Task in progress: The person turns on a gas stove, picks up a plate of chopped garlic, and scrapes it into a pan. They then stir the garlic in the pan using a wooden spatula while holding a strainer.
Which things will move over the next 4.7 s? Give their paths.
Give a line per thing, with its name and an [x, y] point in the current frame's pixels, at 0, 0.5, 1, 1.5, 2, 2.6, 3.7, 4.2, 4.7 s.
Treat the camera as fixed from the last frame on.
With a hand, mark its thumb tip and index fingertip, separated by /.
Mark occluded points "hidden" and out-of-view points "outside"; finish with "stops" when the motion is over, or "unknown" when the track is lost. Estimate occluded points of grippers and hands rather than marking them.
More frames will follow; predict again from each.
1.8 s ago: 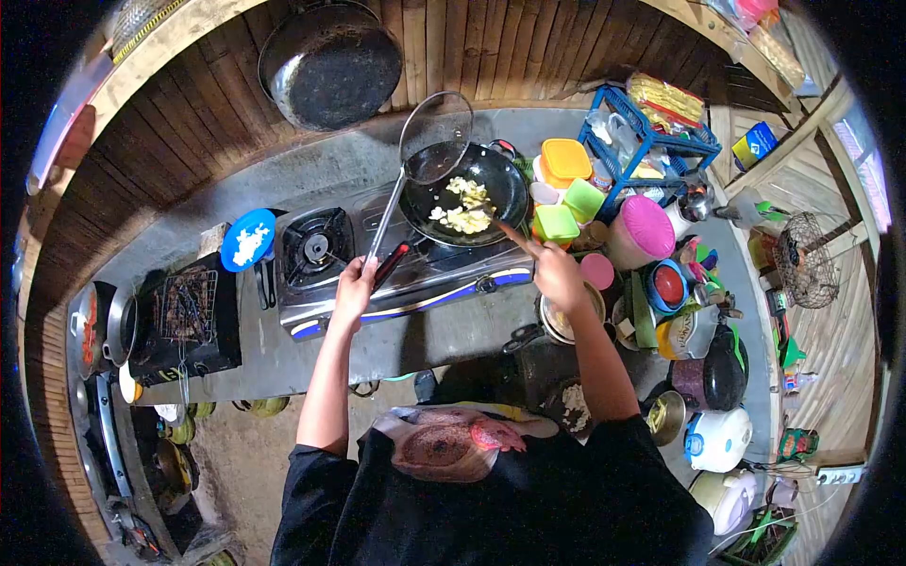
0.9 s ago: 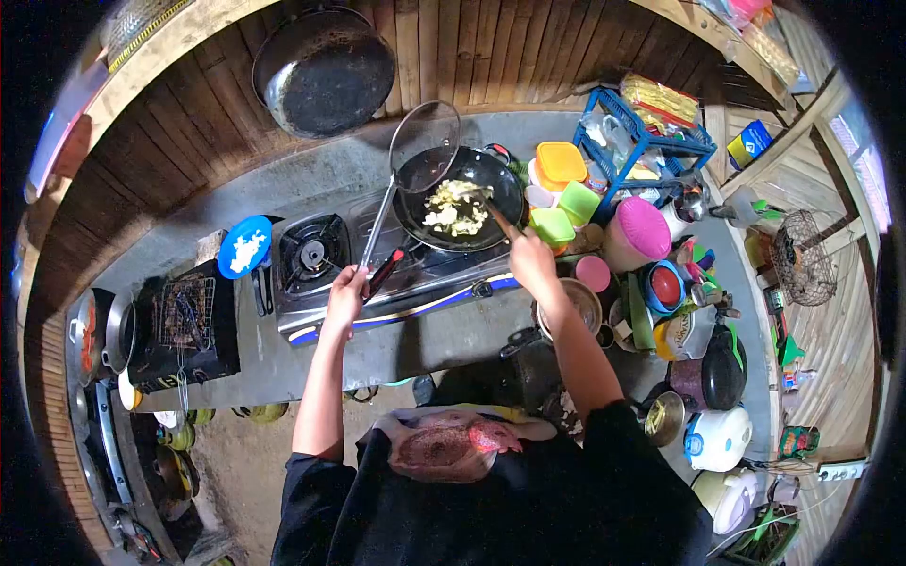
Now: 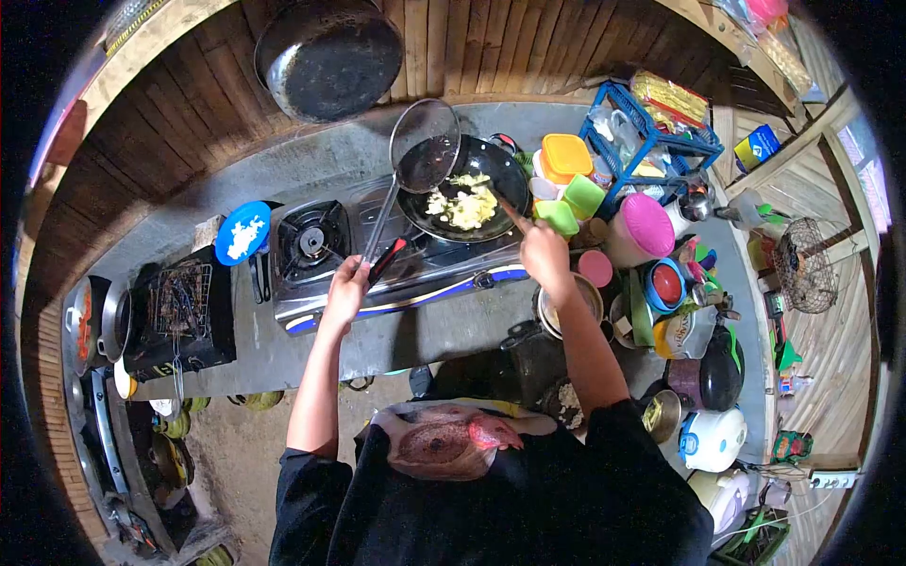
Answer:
wooden-handled spatula: [505, 207] [496, 215] [491, 214] [471, 225] [502, 221] [498, 226] [496, 212] [507, 228] [499, 215]
left hand: [367, 263]/[373, 264] [373, 263]/[375, 261] [370, 263]/[374, 265] [368, 265]/[373, 264] [365, 271]/[364, 264] [363, 271]/[360, 262] [374, 279]/[363, 258] [376, 283]/[363, 260] [378, 285]/[367, 259]
right hand: [530, 243]/[520, 222] [527, 247]/[521, 233] [518, 247]/[513, 232] [511, 264]/[499, 240] [529, 265]/[523, 237] [525, 256]/[517, 235] [520, 246]/[513, 225] [540, 258]/[532, 236] [524, 248]/[514, 226]

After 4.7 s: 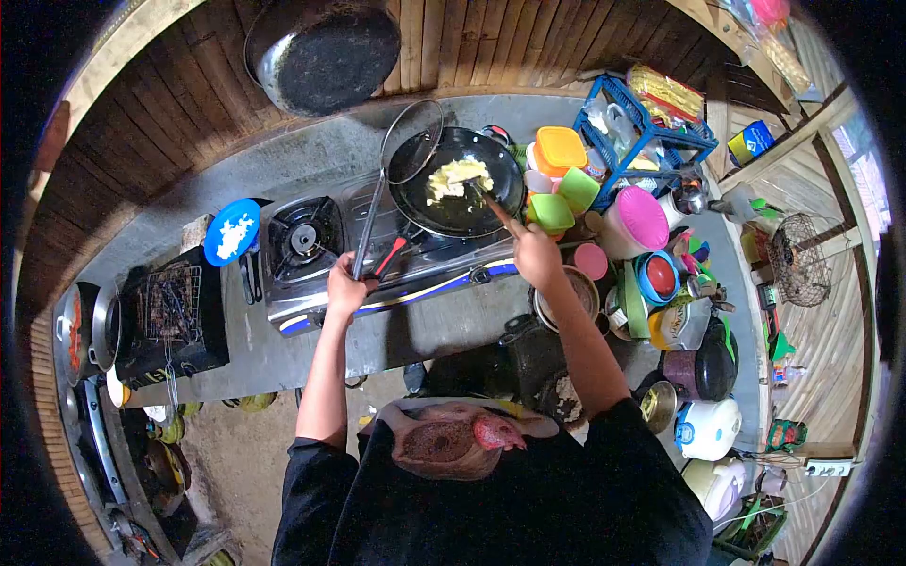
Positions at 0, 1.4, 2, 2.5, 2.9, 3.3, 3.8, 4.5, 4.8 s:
wooden-handled spatula: [497, 209] [496, 211] [495, 218] [499, 214] [489, 219] [497, 206] [489, 192] [504, 197] [497, 192]
left hand: [375, 283]/[363, 257] [378, 284]/[366, 259] [376, 282]/[365, 259] [377, 284]/[366, 257] [377, 284]/[365, 259] [378, 285]/[366, 260] [378, 283]/[366, 257] [378, 285]/[366, 259] [372, 260]/[364, 259]
right hand: [523, 243]/[512, 221] [521, 253]/[517, 230] [520, 253]/[514, 233] [526, 248]/[523, 227] [520, 255]/[516, 234] [516, 235]/[514, 216] [508, 219]/[507, 209] [521, 222]/[522, 210] [519, 224]/[519, 215]

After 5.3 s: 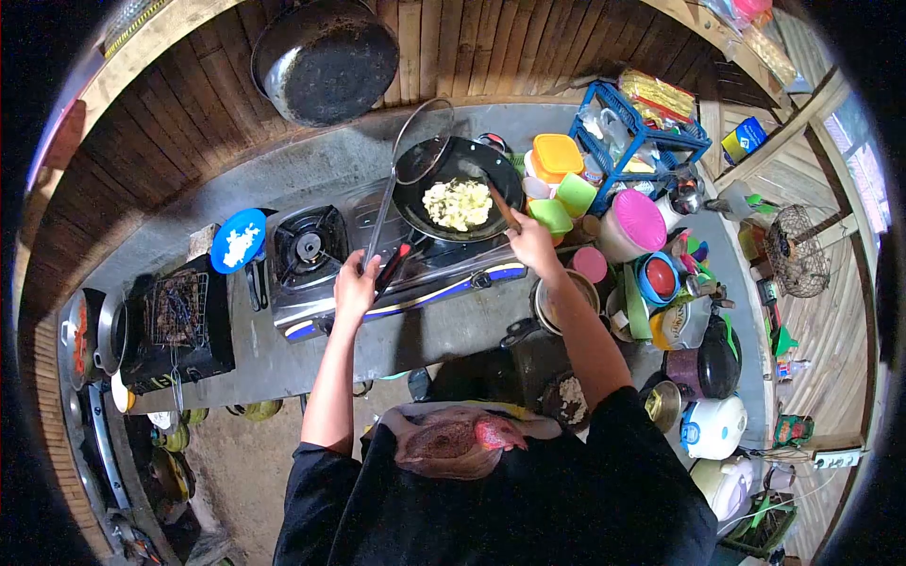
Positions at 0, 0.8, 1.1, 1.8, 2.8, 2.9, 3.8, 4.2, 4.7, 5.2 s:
long-handled wire mesh strainer: [419, 146] [415, 159] [424, 159] [434, 154] [437, 148] [436, 145] [397, 142] [401, 140] [404, 145] [407, 150]
wooden-handled spatula: [498, 201] [510, 229] [509, 194] [495, 195] [501, 199] [491, 203] [475, 200] [477, 216] [472, 214] [520, 235]
right hand: [510, 230]/[511, 211] [548, 259]/[538, 244] [534, 225]/[530, 202] [516, 228]/[514, 203] [519, 234]/[518, 208] [518, 238]/[516, 212] [498, 231]/[492, 208] [508, 243]/[500, 224] [494, 236]/[489, 217] [555, 257]/[550, 239]

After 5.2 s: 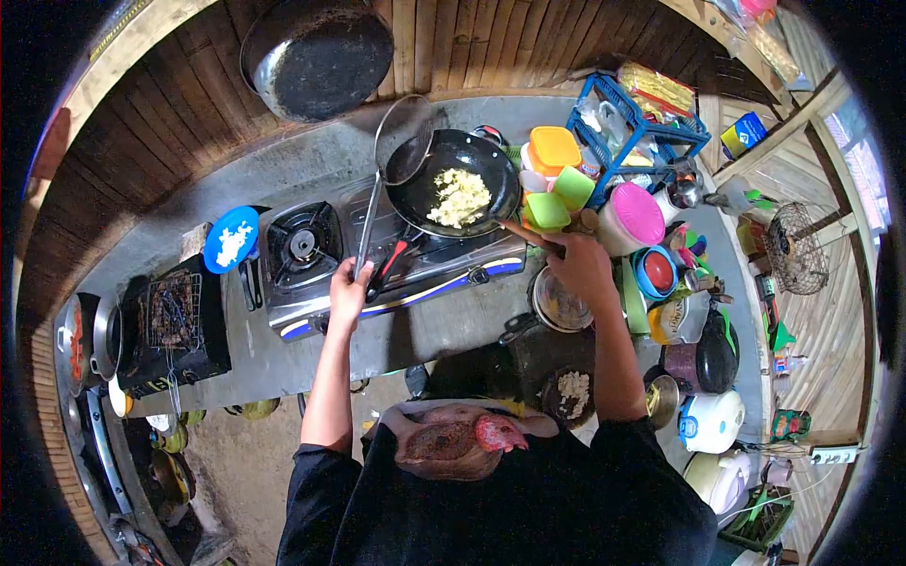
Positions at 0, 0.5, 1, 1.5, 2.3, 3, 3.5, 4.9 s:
wooden-handled spatula: [520, 232] [527, 216] [503, 212] [489, 222] [479, 202] [491, 218] [515, 190] [492, 217]
left hand: [370, 264]/[368, 264] [378, 266]/[374, 264] [380, 266]/[377, 266] [380, 268]/[375, 267] [389, 283]/[371, 267] stops
right hand: [555, 255]/[550, 235] [559, 237]/[558, 222] [527, 228]/[523, 218] [519, 237]/[517, 229] [506, 227]/[497, 209] [521, 250]/[517, 232] [536, 225]/[538, 215] [520, 235]/[519, 232]

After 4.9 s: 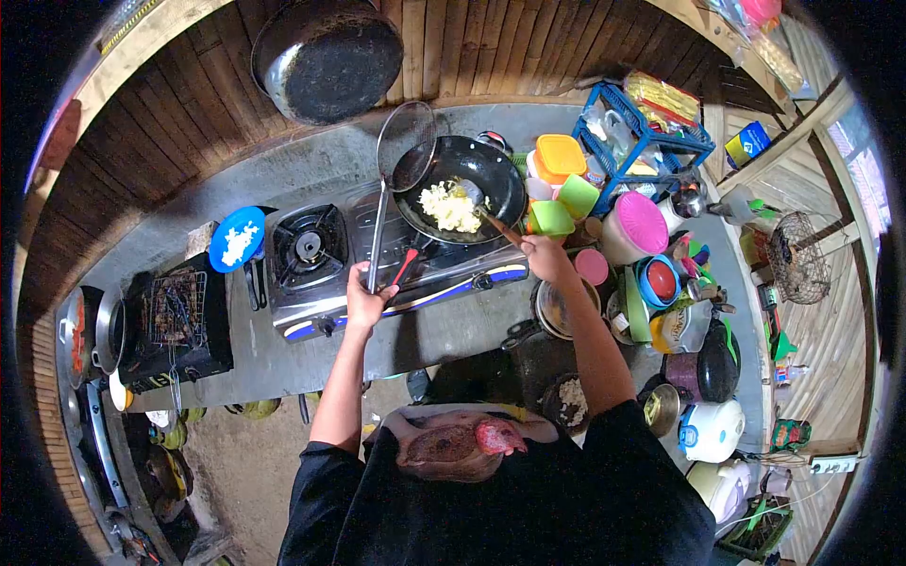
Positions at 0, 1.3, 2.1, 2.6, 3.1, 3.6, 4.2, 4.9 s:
wooden-handled spatula: [497, 224] [504, 203] [501, 197] [517, 194] [499, 197] [486, 213] [487, 217] [491, 223]
right hand: [524, 242]/[523, 239] [534, 233]/[532, 225] [520, 221]/[522, 215] [540, 220]/[541, 210] [525, 223]/[526, 215] [527, 233]/[526, 223] [522, 236]/[520, 230] [526, 248]/[526, 234]

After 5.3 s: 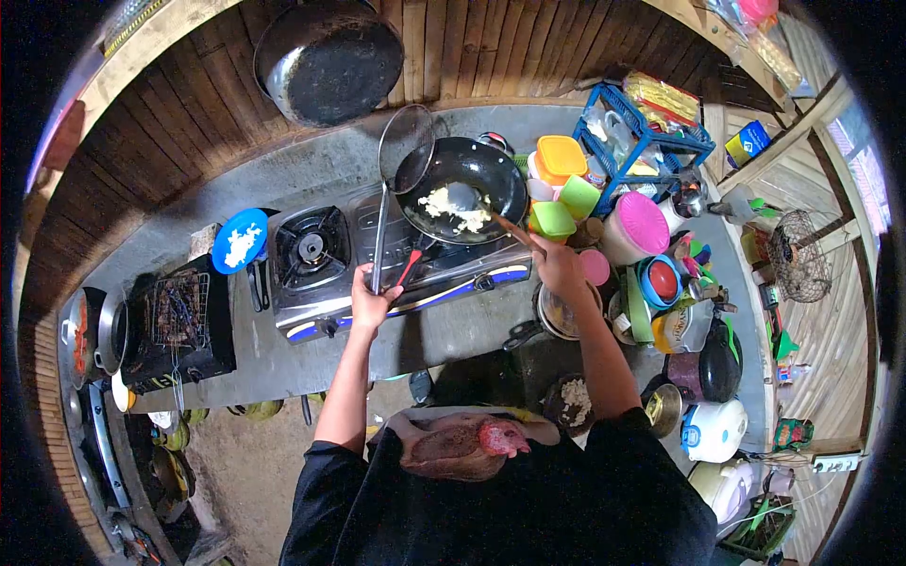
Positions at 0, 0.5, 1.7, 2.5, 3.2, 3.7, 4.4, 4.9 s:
wooden-handled spatula: [500, 221] [512, 220] [525, 216] [509, 212] [497, 213] [485, 204] [479, 216] [472, 199]
right hand: [536, 251]/[536, 236] [538, 243]/[538, 232] [580, 229]/[563, 217] [540, 234]/[532, 217] [532, 234]/[531, 230] [514, 224]/[511, 218] [507, 242]/[500, 220] [496, 229]/[494, 206]

